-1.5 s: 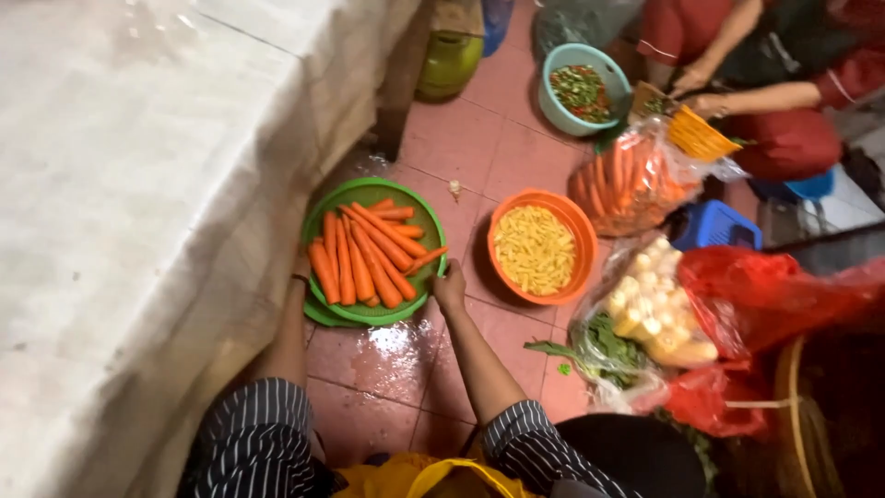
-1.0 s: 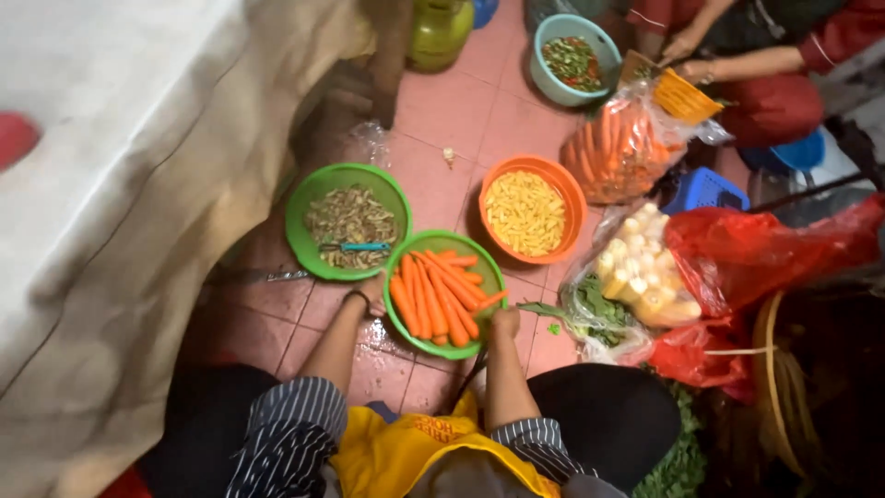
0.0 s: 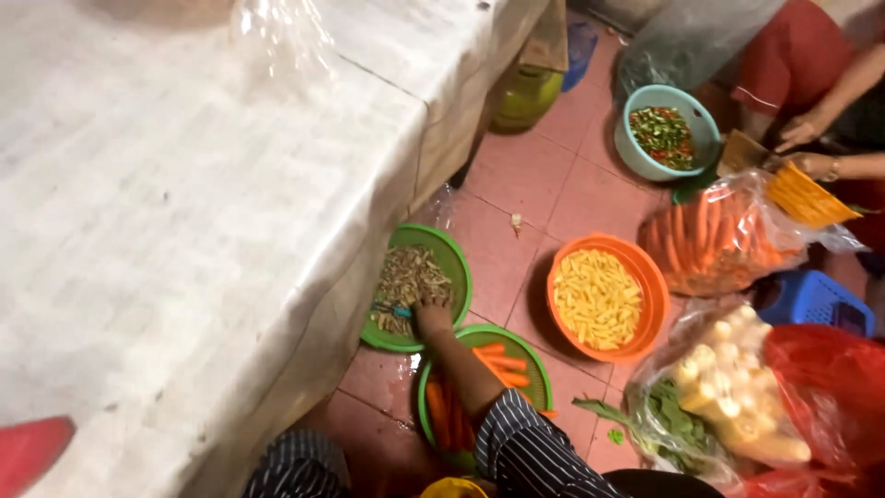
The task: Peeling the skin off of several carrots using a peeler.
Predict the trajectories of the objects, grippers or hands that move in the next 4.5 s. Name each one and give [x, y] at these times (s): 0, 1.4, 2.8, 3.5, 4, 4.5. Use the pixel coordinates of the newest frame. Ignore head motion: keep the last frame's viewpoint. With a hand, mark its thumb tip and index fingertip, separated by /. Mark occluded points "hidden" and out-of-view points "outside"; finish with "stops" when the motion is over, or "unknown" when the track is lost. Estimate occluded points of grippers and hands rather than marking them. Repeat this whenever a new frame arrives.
green colander of peelings: [409, 286] [356, 312] [356, 347] [367, 328] [357, 376] [372, 339]
teal peeler: [396, 311] [488, 357] [367, 344] [379, 394] [392, 381] [402, 373]
left hand: [330, 258]/[324, 254] [399, 361]/[394, 349] [336, 289]/[351, 287] [323, 291]/[341, 296] [326, 295]/[335, 297] [329, 303]/[338, 301]
right hand: [413, 316]/[414, 305] [482, 372]/[490, 365] [382, 358]/[377, 355] [376, 391]/[385, 375] [401, 383]/[411, 379] [415, 374]/[418, 372]

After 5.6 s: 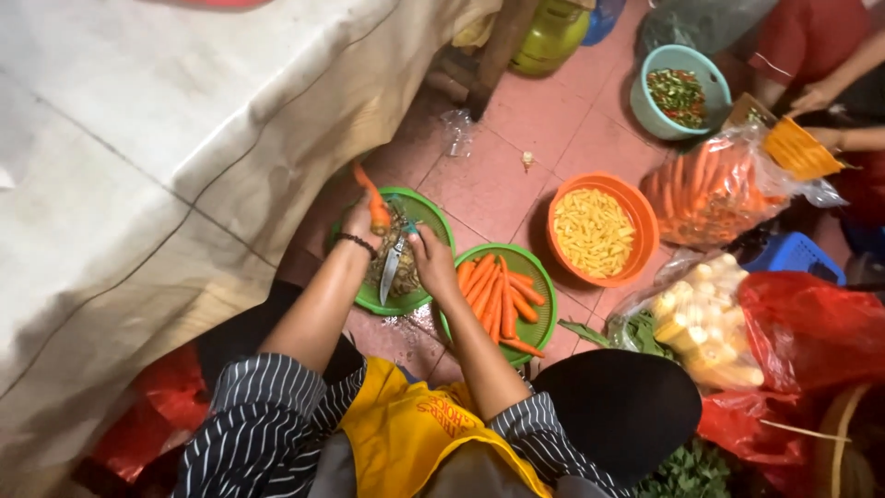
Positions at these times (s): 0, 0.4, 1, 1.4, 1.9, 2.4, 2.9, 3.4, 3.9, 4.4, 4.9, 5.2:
teal peeler: [407, 224] [392, 224] [393, 225] [388, 224] [398, 225] [419, 212] [391, 242] [375, 236] [437, 214] [382, 234] [415, 247] [426, 250]
single carrot: [373, 199] [363, 199] [369, 199] [365, 194] [387, 201] [392, 247] [365, 216] [364, 201] [392, 249] [369, 214] [374, 253] [389, 259]
left hand: [368, 186]/[379, 192] [360, 190]/[372, 191] [362, 192]/[375, 198] [357, 190]/[371, 197] [381, 204]/[389, 206] [389, 242]/[402, 237] [356, 210]/[374, 216] [352, 196]/[369, 207] [385, 246]/[400, 241] [362, 212]/[372, 209] [374, 247]/[382, 253] [386, 277]/[393, 269]
right hand: [412, 236]/[412, 227] [401, 242]/[404, 232] [404, 242]/[405, 230] [399, 242]/[404, 231] [408, 242]/[406, 231] [427, 226]/[431, 216] [394, 244]/[396, 240] [382, 251]/[394, 253] [438, 227]/[444, 229] [390, 251]/[394, 249] [418, 254]/[420, 248] [430, 253]/[430, 246]

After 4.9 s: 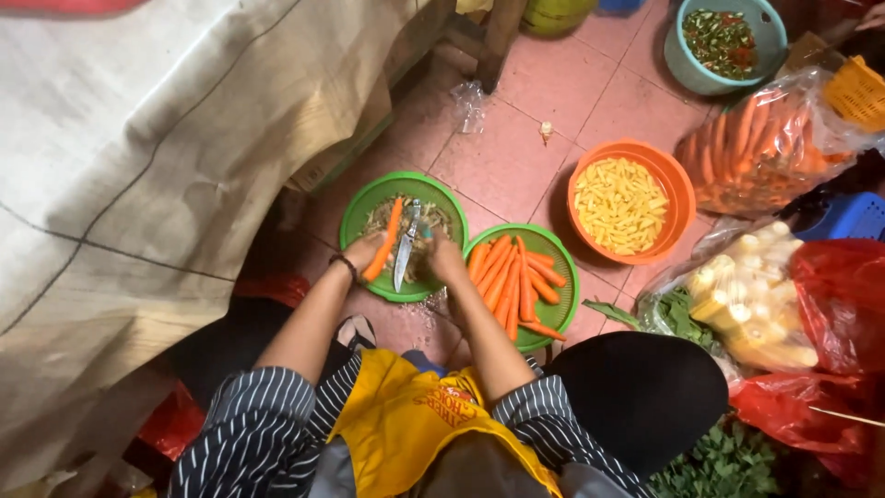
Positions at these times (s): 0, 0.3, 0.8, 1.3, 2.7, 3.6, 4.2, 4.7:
teal peeler: [426, 232] [438, 235] [436, 243] [405, 241] [421, 256] [442, 239] [460, 238] [453, 250]
single carrot: [386, 241] [401, 246] [399, 245] [394, 227] [413, 250] [412, 277] [399, 270] [395, 268]
left hand: [385, 235]/[394, 240] [399, 265]/[406, 256] [395, 263]/[393, 260] [388, 249]/[385, 239] [405, 273]/[403, 256] [408, 272]/[414, 260] [389, 267]/[399, 264] [398, 266]/[400, 269]
right hand: [429, 240]/[431, 233] [441, 238]/[441, 230] [435, 248]/[439, 249] [415, 253]/[417, 250] [427, 265]/[431, 259] [445, 250]/[447, 242] [459, 249]/[461, 247] [452, 267]/[458, 259]

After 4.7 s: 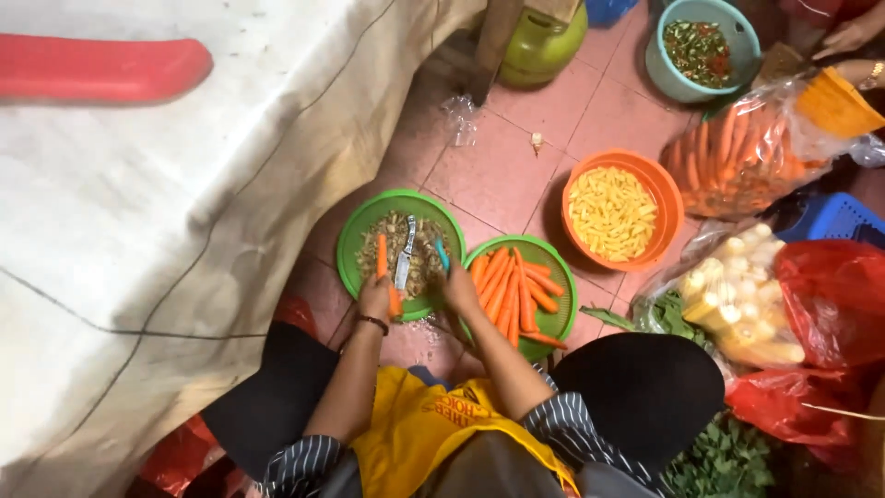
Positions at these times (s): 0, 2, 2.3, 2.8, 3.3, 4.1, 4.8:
single carrot: [386, 274] [351, 298] [377, 276] [385, 282] [386, 272] [391, 281] [397, 282]
pink peeler: hidden outside [620, 211] [446, 303] [419, 283] [391, 297] [440, 267]
left hand: [388, 272]/[391, 275] [348, 291]/[355, 293] [369, 278]/[372, 266] [385, 292]/[386, 273] [382, 295]/[373, 274] [384, 303]/[379, 280] [386, 305]/[387, 289]
right hand: [441, 271]/[448, 263] outside [656, 202]/[670, 175] [461, 264]/[449, 279] [416, 297]/[421, 286] [403, 304]/[403, 292] [440, 279]/[442, 272]

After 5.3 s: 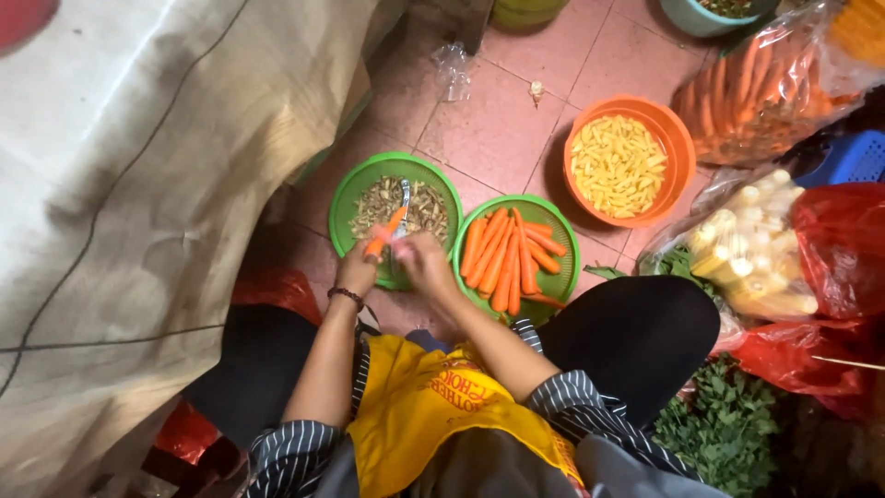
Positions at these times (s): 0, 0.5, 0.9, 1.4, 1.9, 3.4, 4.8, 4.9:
knife with patterned handle: [402, 221] [406, 232] [429, 224] [374, 182] hidden hidden hidden hidden
single carrot: [384, 234] [372, 229] [367, 226] [352, 224] [368, 234] [386, 252] [391, 238] [380, 234]
pink peeler: [396, 243] [413, 243] [430, 238] [384, 173] [391, 218] [409, 225] [428, 217] [395, 239]
left hand: [374, 253]/[377, 242] [363, 250]/[362, 239] [366, 248]/[355, 235] [353, 245]/[345, 237] [372, 253]/[356, 237] [379, 270]/[376, 253] [379, 267]/[379, 250] [375, 263]/[375, 250]
right hand: [412, 245]/[412, 239] [409, 258]/[417, 253] [425, 259]/[431, 251] [377, 176]/[369, 158] [397, 226]/[394, 219] [412, 240]/[411, 236] [428, 229]/[428, 229] [408, 248]/[408, 245]

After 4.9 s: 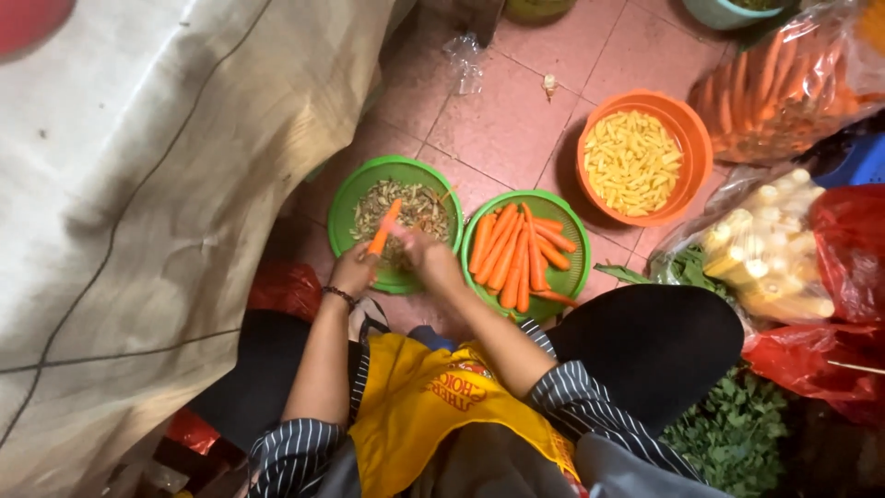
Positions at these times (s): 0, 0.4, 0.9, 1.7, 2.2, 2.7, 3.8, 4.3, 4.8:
green colander of peelings: [396, 224] [396, 224] [396, 224] [396, 224] [399, 228] [409, 235] [399, 249] stops
single carrot: [384, 228] [385, 258] [385, 244] [385, 254] [381, 248] [387, 239] [401, 267] [393, 255] [404, 260]
pink peeler: [400, 232] [413, 225] [394, 244] [424, 215] [414, 274] [439, 258] [410, 249] [415, 259] [450, 211]
left hand: [380, 257]/[380, 244] [382, 261]/[390, 252] [382, 259]/[387, 248] [379, 256]/[392, 256] [371, 248]/[385, 240] [379, 240]/[387, 233] [390, 271]/[394, 262] [383, 221]/[376, 197] [398, 262]/[411, 251]
right hand: [413, 241]/[413, 238] [419, 237]/[418, 237] [413, 245]/[411, 239] [427, 230]/[429, 228] [431, 273]/[430, 265] [456, 266]/[456, 266] [426, 274]/[421, 255] [399, 262]/[402, 274] [436, 229]/[443, 222]

